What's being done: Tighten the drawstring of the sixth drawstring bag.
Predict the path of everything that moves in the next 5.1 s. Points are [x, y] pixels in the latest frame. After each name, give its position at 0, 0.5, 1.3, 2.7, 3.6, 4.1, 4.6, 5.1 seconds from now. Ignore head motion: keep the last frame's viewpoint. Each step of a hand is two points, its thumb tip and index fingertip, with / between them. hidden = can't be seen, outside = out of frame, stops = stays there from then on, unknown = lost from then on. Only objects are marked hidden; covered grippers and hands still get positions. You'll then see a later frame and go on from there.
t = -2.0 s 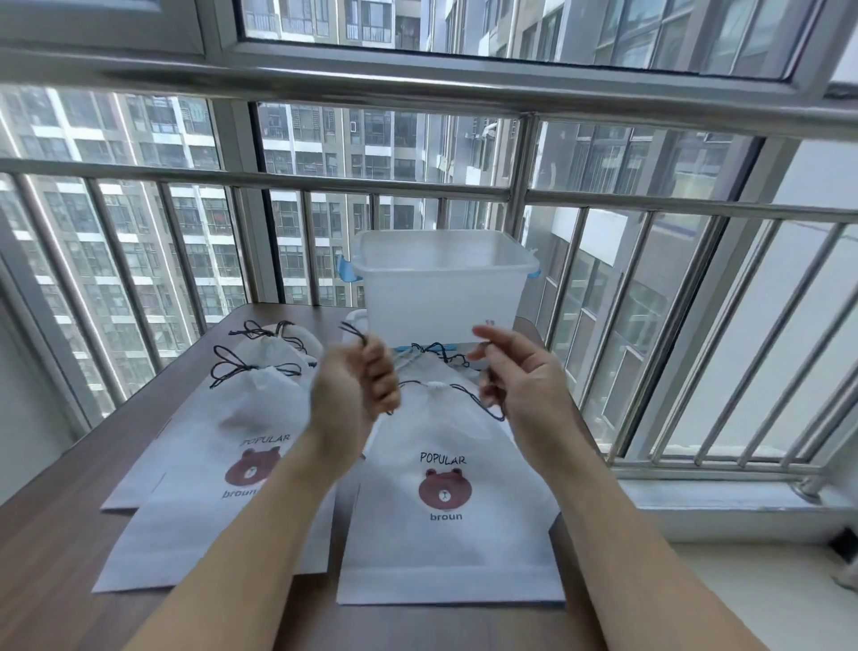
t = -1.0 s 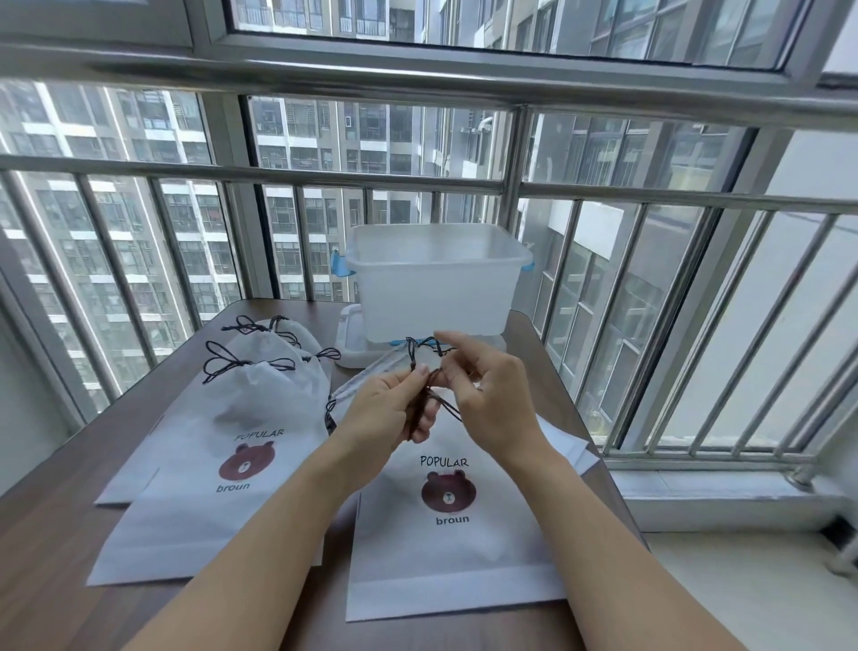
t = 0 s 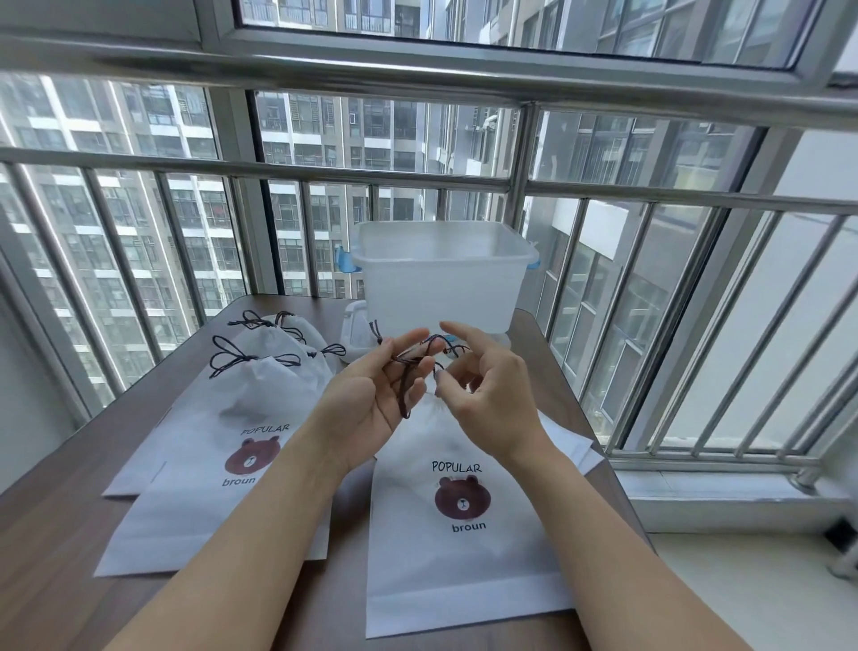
white drawstring bag with brown bear print: [461, 506] [461, 506] [461, 506] [445, 516] [442, 518] [456, 532] [435, 542] [454, 538]
left hand: [394, 338]/[429, 335] [391, 333]/[424, 347] [397, 337]/[429, 350] [335, 327]/[347, 344] [431, 388]/[400, 418] [439, 359]/[445, 398] [434, 367]/[451, 392] [443, 374]/[466, 386]
right hand: [444, 372]/[441, 326] [434, 379]/[438, 376] [432, 372]/[445, 373] [519, 348]/[522, 340] [445, 386]/[488, 416] [443, 382]/[479, 413] [437, 394]/[430, 375] [466, 355]/[468, 374]

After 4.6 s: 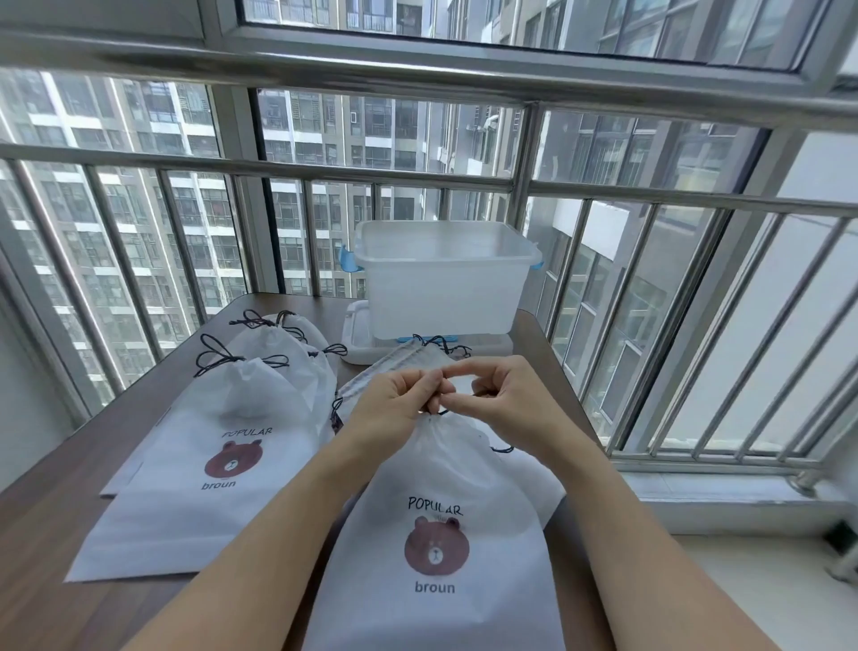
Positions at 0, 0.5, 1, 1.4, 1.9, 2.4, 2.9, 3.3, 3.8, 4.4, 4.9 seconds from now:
white drawstring bag with brown bear print: [437, 544] [457, 540] [448, 546] [446, 541] [453, 545] [457, 551] [461, 556] [457, 553] [456, 551] [456, 550] [458, 540]
left hand: [437, 368]/[454, 393] [446, 375]/[469, 386] [438, 375]/[451, 398] [434, 363]/[435, 397] [444, 384]/[465, 388] [462, 396]/[474, 389] [458, 392]/[479, 400] [454, 385]/[477, 392] [452, 391]/[479, 397] [449, 378]/[469, 405] [424, 367]/[453, 395]
right hand: [440, 395]/[433, 376] [469, 355]/[471, 374] [457, 364]/[456, 382] [460, 363]/[463, 383] [467, 366]/[468, 382] [471, 367]/[473, 380] [472, 369]/[478, 380] [470, 369]/[474, 378] [471, 367]/[470, 375] [450, 369]/[446, 364] [445, 383]/[445, 383]

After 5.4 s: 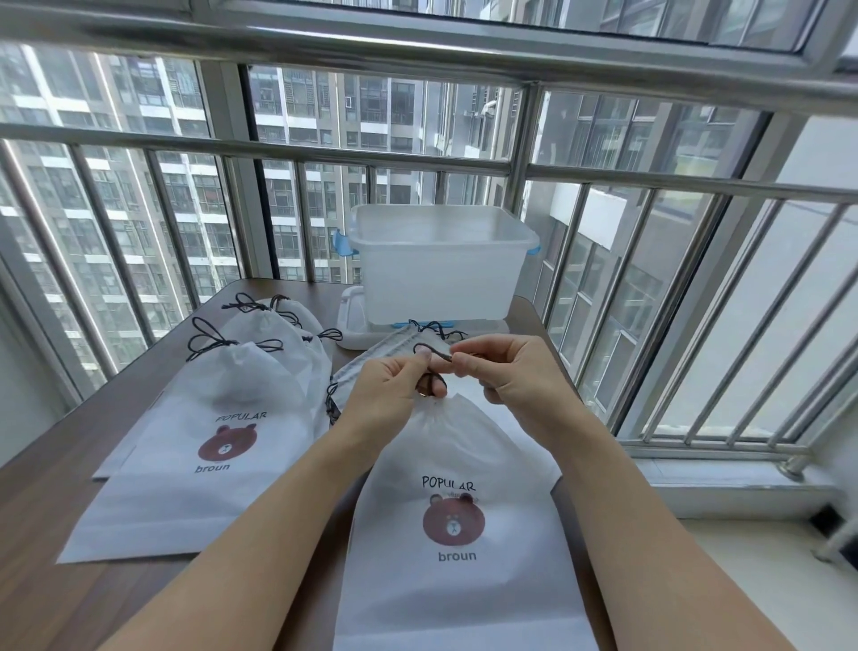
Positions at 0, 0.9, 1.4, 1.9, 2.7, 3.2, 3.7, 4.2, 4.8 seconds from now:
left hand: [427, 349]/[455, 369] [410, 345]/[446, 367] [415, 350]/[448, 370] [433, 358]/[442, 364] [445, 371]/[454, 378] [444, 368]/[452, 355] [446, 364]/[455, 374] [436, 362]/[446, 364] [445, 370]/[455, 368]
right hand: [454, 360]/[451, 356] [456, 353]/[451, 361] [443, 376]/[444, 384] [442, 377]/[433, 377] [460, 355]/[456, 350] [463, 356]/[459, 358] [465, 348]/[462, 350] [453, 392]/[454, 395] [444, 398]/[447, 395]

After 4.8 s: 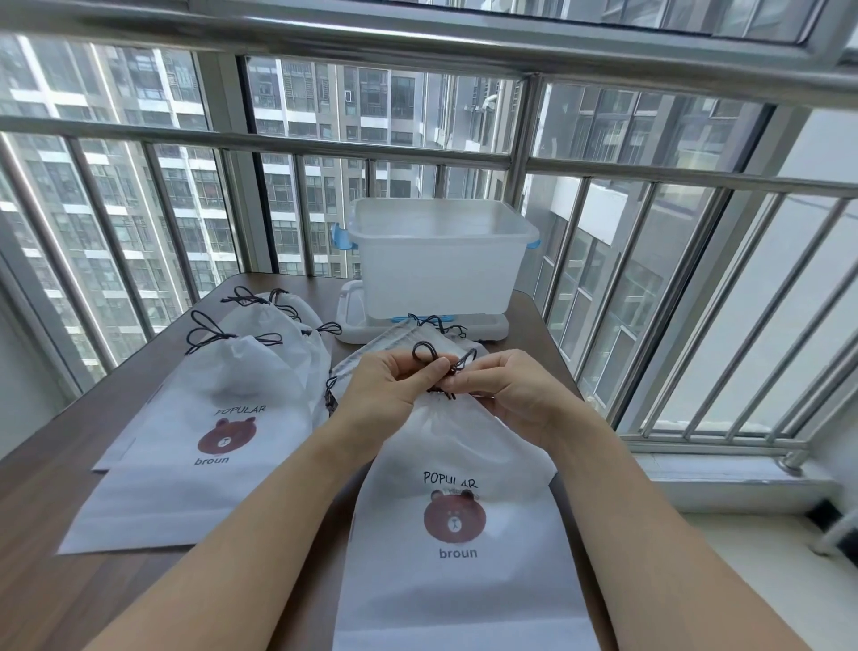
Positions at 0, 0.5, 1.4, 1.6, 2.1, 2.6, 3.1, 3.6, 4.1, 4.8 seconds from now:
white drawstring bag with brown bear print: [453, 517] [437, 510] [449, 504] [447, 504] [442, 507] [452, 512] [455, 510] [435, 516] [444, 512] [462, 505]
right hand: [444, 392]/[446, 388] [438, 374]/[426, 374] [464, 368]/[454, 361] [463, 366]/[456, 357] [448, 357]/[434, 366] [437, 379]/[443, 374] [436, 380]/[449, 377] [443, 382]/[441, 385] [470, 350]/[463, 370] [462, 350]/[445, 346]

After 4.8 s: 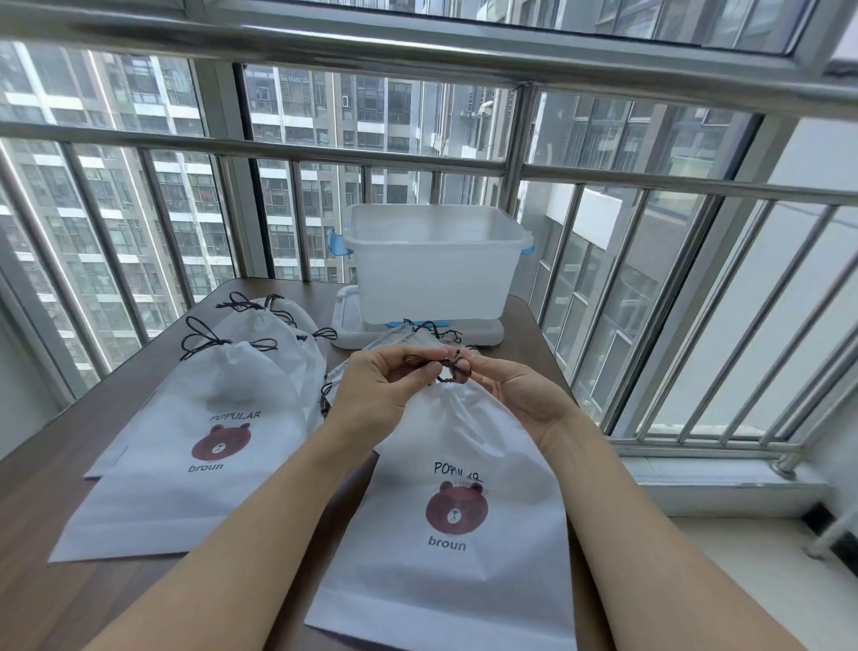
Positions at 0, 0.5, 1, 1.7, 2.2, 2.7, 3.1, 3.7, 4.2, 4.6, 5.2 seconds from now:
white drawstring bag with brown bear print: [456, 510] [421, 512] [427, 516] [450, 504] [431, 510] [442, 501] [435, 502] [446, 512] [433, 508] [428, 501] [448, 495]
left hand: [438, 369]/[445, 354] [440, 376]/[453, 361] [436, 369]/[441, 363] [430, 364]/[433, 359] [436, 380]/[441, 368] [433, 367]/[444, 375] [424, 354]/[438, 362] [415, 371]/[422, 382] [434, 369]/[425, 343] [435, 371]/[445, 357] [431, 362]/[446, 368]
right hand: [456, 355]/[439, 352] [449, 352]/[433, 369] [431, 384]/[435, 376] [435, 359]/[429, 371] [433, 363]/[436, 382] [436, 358]/[441, 376] [438, 356]/[440, 372] [432, 361]/[439, 378] [433, 358]/[437, 377] [437, 359]/[437, 372] [440, 358]/[440, 368]

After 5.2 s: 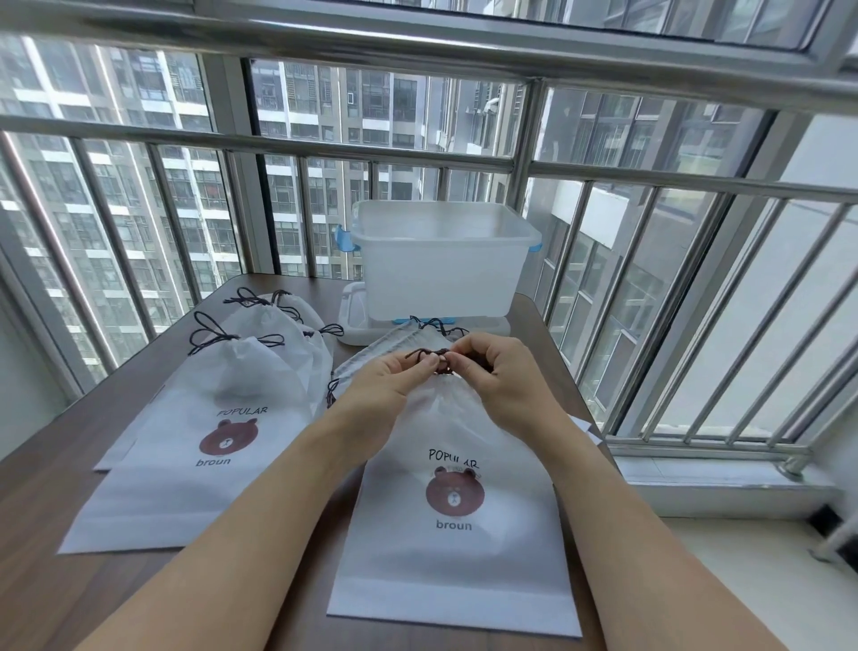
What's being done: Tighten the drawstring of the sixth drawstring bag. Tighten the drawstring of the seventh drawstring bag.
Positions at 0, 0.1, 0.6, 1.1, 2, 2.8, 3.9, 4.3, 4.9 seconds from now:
white drawstring bag with brown bear print: [454, 493] [456, 491] [439, 501] [435, 506] [442, 466] [329, 442] [256, 449] stops
white drawstring bag with black bow print: hidden hidden hidden [533, 460] [533, 460] [533, 460] [461, 422] [457, 460] [442, 476]
left hand: [439, 359]/[454, 365] [439, 359]/[456, 362] [439, 374]/[431, 360] [433, 364]/[442, 353] [378, 338]/[384, 338] [340, 324]/[336, 301] [425, 323]/[403, 355] [414, 365]/[404, 340] [402, 350]/[396, 337]
right hand: [447, 355]/[447, 365] [448, 354]/[446, 364] [436, 363]/[438, 373] [445, 358]/[442, 376] [466, 335]/[463, 351] [425, 386]/[442, 353] [449, 371]/[460, 379] [493, 316]/[478, 372] [499, 316]/[475, 340]

